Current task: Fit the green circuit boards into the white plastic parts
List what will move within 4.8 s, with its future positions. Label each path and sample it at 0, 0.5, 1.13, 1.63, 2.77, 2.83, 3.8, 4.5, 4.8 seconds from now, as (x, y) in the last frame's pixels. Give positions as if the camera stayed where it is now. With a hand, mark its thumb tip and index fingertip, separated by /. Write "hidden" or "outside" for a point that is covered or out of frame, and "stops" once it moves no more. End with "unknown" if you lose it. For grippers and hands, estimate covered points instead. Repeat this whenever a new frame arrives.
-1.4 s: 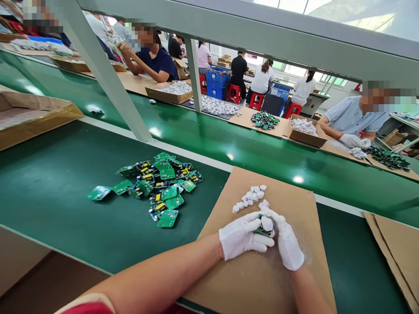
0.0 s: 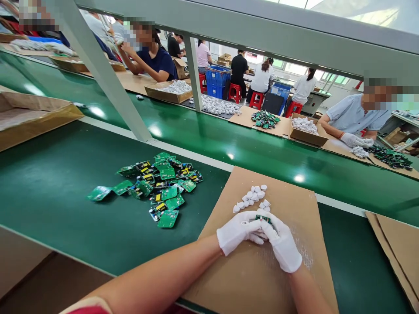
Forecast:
green circuit board: (264, 220) (261, 219) (266, 218) (265, 216) hidden hidden (207, 155) stops
small white plastic part: hidden (259, 225) (266, 223) (264, 223) hidden hidden (208, 152) stops
green circuit board: hidden hidden hidden hidden hidden hidden (196, 175) (209, 170) (251, 197)
right hand: (262, 221)/(256, 213) (265, 218)/(255, 212) (258, 223)/(254, 214) (267, 218)/(256, 213) (274, 217)/(272, 216) (280, 213)/(276, 213) (270, 219)/(267, 211) (245, 250)/(248, 219) (248, 249)/(252, 217)

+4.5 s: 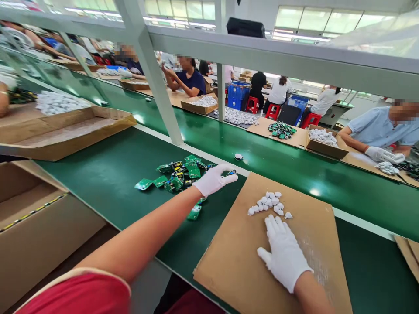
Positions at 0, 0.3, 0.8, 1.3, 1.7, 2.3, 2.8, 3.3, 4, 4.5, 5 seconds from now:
green circuit board: (230, 174) (267, 202) (266, 210) (269, 215) (275, 220) (272, 218) (274, 223) (272, 220) (276, 222) (273, 219) (278, 227)
small white plastic part: hidden hidden (274, 237) (275, 236) (285, 224) (282, 228) (281, 228) (279, 227) (277, 228) (274, 225) (281, 226)
left hand: (238, 178)/(238, 176) (267, 189)/(277, 196) (267, 200)/(274, 202) (272, 210)/(276, 203) (276, 218)/(276, 216) (279, 228)/(278, 222) (278, 232)/(281, 220) (281, 225)/(281, 228) (281, 221)/(282, 230) (284, 227)/(285, 230) (280, 222)/(284, 228)
right hand: (257, 255)/(261, 224) (260, 254)/(265, 223) (271, 243)/(274, 218) (282, 234)/(274, 231) (292, 222)/(283, 218) (286, 232)/(284, 225) (285, 235)/(279, 223) (280, 231)/(276, 222) (277, 227)/(281, 211) (279, 230)/(274, 220) (283, 225)/(279, 211)

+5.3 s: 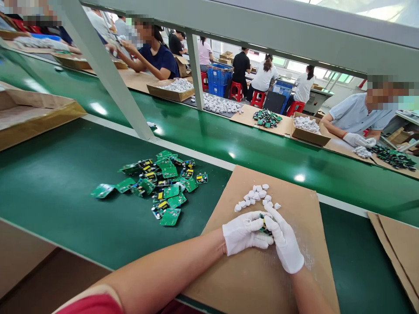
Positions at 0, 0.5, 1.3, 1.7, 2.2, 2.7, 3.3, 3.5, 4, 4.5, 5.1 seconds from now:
green circuit board: (266, 225) (266, 225) (264, 217) (267, 218) (267, 216) (267, 216) (267, 215) (268, 217) (267, 214) (274, 197) (207, 162)
small white plastic part: hidden hidden hidden (265, 225) (267, 222) (267, 223) (268, 221) (267, 223) (267, 220) (270, 197) (206, 160)
left hand: (265, 222)/(271, 221) (268, 223)/(270, 224) (273, 226)/(277, 225) (268, 218)/(271, 224) (273, 227)/(275, 225) (272, 222)/(278, 222) (273, 222)/(277, 225) (273, 225)/(276, 227) (270, 219)/(271, 223) (260, 187)/(261, 184) (251, 161)/(247, 150)
right hand: (269, 219)/(266, 204) (268, 219)/(265, 205) (270, 217)/(261, 210) (272, 215)/(261, 209) (274, 215)/(260, 209) (270, 216)/(260, 210) (267, 219)/(259, 211) (267, 219)/(258, 211) (262, 223)/(261, 207) (270, 216)/(269, 204) (270, 214)/(265, 210)

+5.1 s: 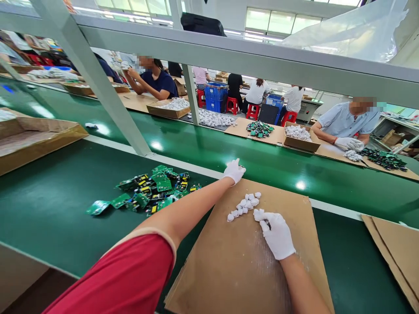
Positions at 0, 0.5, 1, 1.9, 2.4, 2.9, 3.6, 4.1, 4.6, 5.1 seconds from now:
green circuit board: (205, 181) (164, 162) stops
small white plastic part: (201, 179) (160, 160) stops
green circuit board: (195, 188) (195, 188) hidden hidden hidden (227, 234) (238, 226) (239, 225) (241, 222) (243, 224)
small white plastic part: hidden hidden hidden hidden hidden hidden hidden (271, 227) (256, 229) (257, 229)
left hand: (244, 170)/(240, 160) (202, 181)/(206, 172) (202, 193)/(204, 186) (240, 224)/(251, 213) unknown
right hand: (263, 222)/(258, 218) (260, 222)/(254, 216) (263, 219)/(260, 201) unknown

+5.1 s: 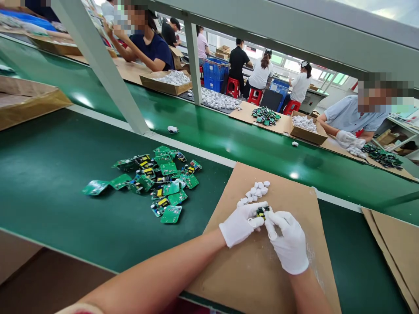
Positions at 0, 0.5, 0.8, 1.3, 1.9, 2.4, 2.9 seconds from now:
green circuit board: (263, 213) (261, 213) (262, 211) (261, 210) (263, 211) (264, 220) (264, 223)
small white plastic part: (270, 217) (267, 217) (270, 218) (265, 221) (261, 216) (269, 218) hidden
left hand: (270, 221)/(274, 214) (272, 224)/(271, 220) (272, 215)/(267, 223) (270, 212)/(272, 221) (271, 215)/(270, 223) (272, 215)/(273, 221) (268, 214)/(268, 219)
right hand: (271, 222)/(267, 215) (266, 222)/(261, 212) (265, 221)/(272, 200) (268, 221)/(267, 208) (265, 219)/(272, 196) (274, 215)/(265, 204) (266, 218)/(262, 205)

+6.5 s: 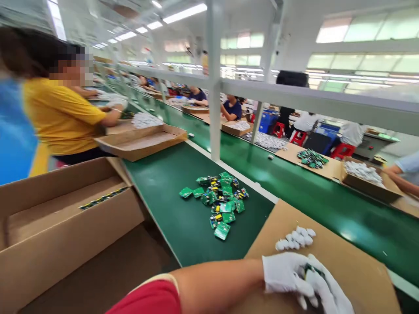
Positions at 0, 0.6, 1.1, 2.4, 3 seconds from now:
green circuit board: (313, 271) (321, 265) (316, 259) (280, 194) (280, 194)
small white plastic part: hidden (326, 273) (320, 267) (281, 192) (281, 192)
left hand: (319, 306)/(328, 292) (321, 285)/(326, 279) (319, 273)/(320, 274) (233, 177)/(229, 175) (247, 178)/(244, 177)

